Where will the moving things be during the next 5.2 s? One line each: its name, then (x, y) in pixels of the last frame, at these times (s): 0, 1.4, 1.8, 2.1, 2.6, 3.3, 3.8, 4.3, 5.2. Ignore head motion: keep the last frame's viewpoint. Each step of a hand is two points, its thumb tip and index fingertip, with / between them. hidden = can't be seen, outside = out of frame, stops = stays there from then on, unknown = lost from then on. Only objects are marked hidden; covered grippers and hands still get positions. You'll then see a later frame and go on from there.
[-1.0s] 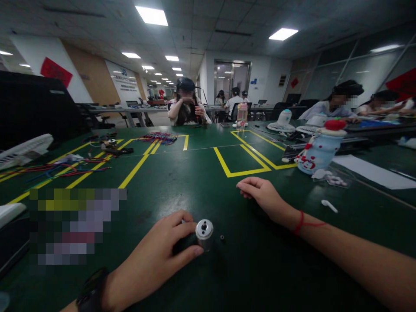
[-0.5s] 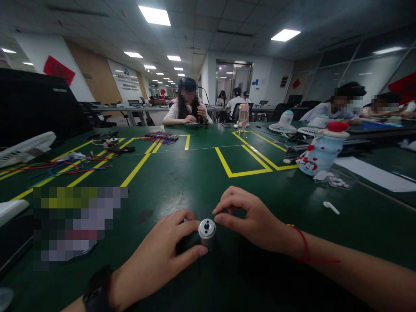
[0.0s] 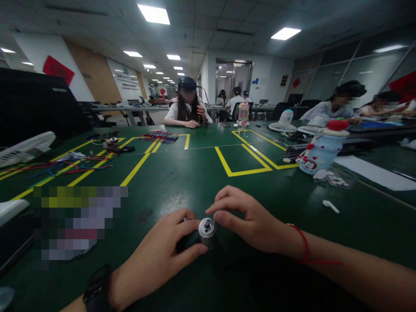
small metal gear: (207, 224) (230, 235) (227, 238) (227, 238) (209, 225) (211, 225) (211, 225) (222, 217) (226, 239)
left hand: (204, 247)/(205, 236) (212, 241)/(214, 234) (208, 244)/(209, 237) (206, 245)/(208, 236) (208, 247)/(210, 236) (206, 246)/(208, 236) (209, 245)/(210, 237) (212, 245)/(214, 237) (203, 248)/(206, 237)
right hand: (216, 216)/(209, 216) (236, 241)/(231, 235) (241, 188)/(239, 191) (234, 234)/(229, 221) (214, 230)/(209, 223) (246, 177)/(242, 183) (231, 221)/(228, 214) (227, 221)/(225, 218) (240, 191)/(240, 193)

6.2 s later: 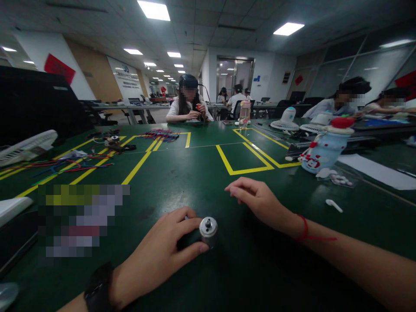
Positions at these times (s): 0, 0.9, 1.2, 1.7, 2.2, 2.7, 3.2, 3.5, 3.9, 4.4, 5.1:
small metal gear: (209, 224) (211, 221) (229, 235) (234, 239) (234, 239) (210, 222) (211, 226) (211, 226) (211, 226) (231, 237) (234, 242)
left hand: (205, 245)/(207, 234) (211, 249)/(212, 238) (209, 246)/(211, 236) (212, 243)/(213, 236) (212, 246)/(213, 239) (208, 248)/(210, 237) (209, 244)/(210, 236) (212, 246)/(214, 237) (207, 252)/(209, 242) (213, 248)/(215, 237) (214, 250)/(214, 241)
right hand: (231, 190)/(226, 192) (215, 224)/(212, 220) (233, 240)/(229, 233) (240, 202)/(238, 203) (245, 190)/(245, 193) (216, 226)/(213, 219) (240, 184)/(240, 189) (246, 180)/(243, 185) (217, 222)/(213, 214) (239, 244)/(232, 239) (252, 180)/(250, 184)

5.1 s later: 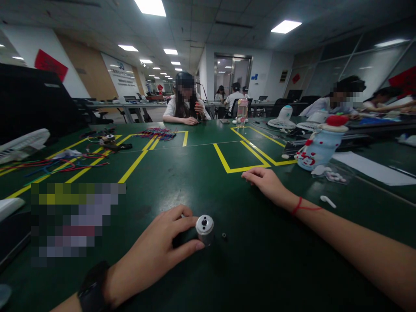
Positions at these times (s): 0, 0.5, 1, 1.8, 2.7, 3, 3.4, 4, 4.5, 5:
small metal gear: (224, 235) (224, 235) (193, 218) (205, 223) (222, 218) (224, 229) (226, 232) (226, 232) (201, 222) (205, 222)
left hand: (202, 243)/(203, 234) (200, 241)/(202, 233) (193, 244)/(195, 234) (202, 243)/(204, 235) (204, 237)/(204, 229) (208, 236)/(209, 228) (206, 239)/(207, 231) stops
right hand: (243, 175)/(242, 179) (230, 221)/(226, 210) (196, 222)/(194, 217) (248, 168)/(245, 175) (225, 222)/(222, 218) (229, 235)/(224, 230) (235, 198)/(230, 195) (235, 219)/(230, 211) (204, 228)/(200, 222) (243, 172)/(241, 179)

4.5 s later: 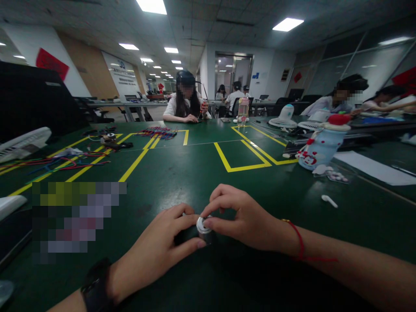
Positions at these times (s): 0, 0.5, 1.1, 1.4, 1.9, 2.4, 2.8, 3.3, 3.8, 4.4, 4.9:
small metal gear: (203, 220) (207, 220) (207, 220) (206, 218) (225, 228) (224, 232) (224, 232) (209, 211) (205, 222) stops
left hand: (204, 241)/(207, 231) (206, 238)/(207, 232) (206, 241)/(207, 233) (207, 240)/(209, 230) (210, 235)/(211, 227) (203, 240)/(205, 231) (203, 240)/(205, 232) (197, 241)/(199, 233) (198, 245)/(199, 236) (209, 242)/(211, 233) (206, 243)/(208, 234)
right hand: (207, 226)/(202, 220) (245, 170)/(243, 177) (223, 212)/(219, 212) (210, 219)/(209, 216) (230, 234)/(226, 230) (242, 174)/(242, 178) (242, 180)/(242, 183) (210, 217)/(208, 214) (210, 208)/(214, 216) (243, 178)/(241, 187) (210, 227)/(207, 220)

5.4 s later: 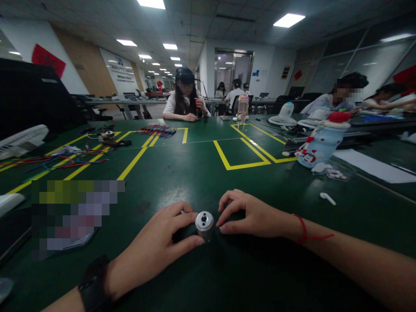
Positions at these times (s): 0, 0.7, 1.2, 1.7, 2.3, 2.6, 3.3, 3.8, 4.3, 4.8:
small metal gear: (218, 228) (223, 233) (223, 233) (191, 213) (207, 218) (207, 218) (200, 217) (225, 231) (226, 235) (226, 235)
left hand: (203, 239)/(204, 230) (201, 241)/(203, 233) (202, 243)/(204, 229) (190, 238)/(192, 229) (205, 238)/(206, 230) (209, 239)/(211, 232) (199, 242)/(202, 234) (206, 236)/(208, 231) (205, 239)/(207, 233) (203, 243)/(207, 235)
right hand: (224, 236)/(219, 229) (242, 174)/(241, 178) (231, 222)/(226, 213) (193, 218)/(189, 214) (224, 202)/(215, 198) (255, 165)/(249, 170) (202, 223)/(201, 217) (232, 239)/(226, 232) (234, 205)/(230, 203) (242, 182)/(241, 185)

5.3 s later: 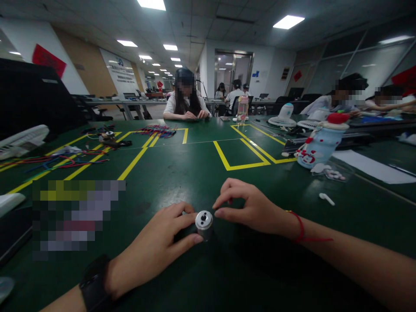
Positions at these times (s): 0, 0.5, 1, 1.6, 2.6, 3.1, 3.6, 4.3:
small metal gear: (213, 211) (205, 217) (205, 217) (200, 217) (222, 230) (222, 230) (219, 226) (203, 222)
right hand: (216, 218)/(213, 211) (217, 204)/(212, 198) (240, 175)/(238, 178) (203, 222)/(201, 215) (237, 183)/(235, 183) (240, 182)/(238, 183) (225, 231)/(221, 226) (209, 221)/(206, 218)

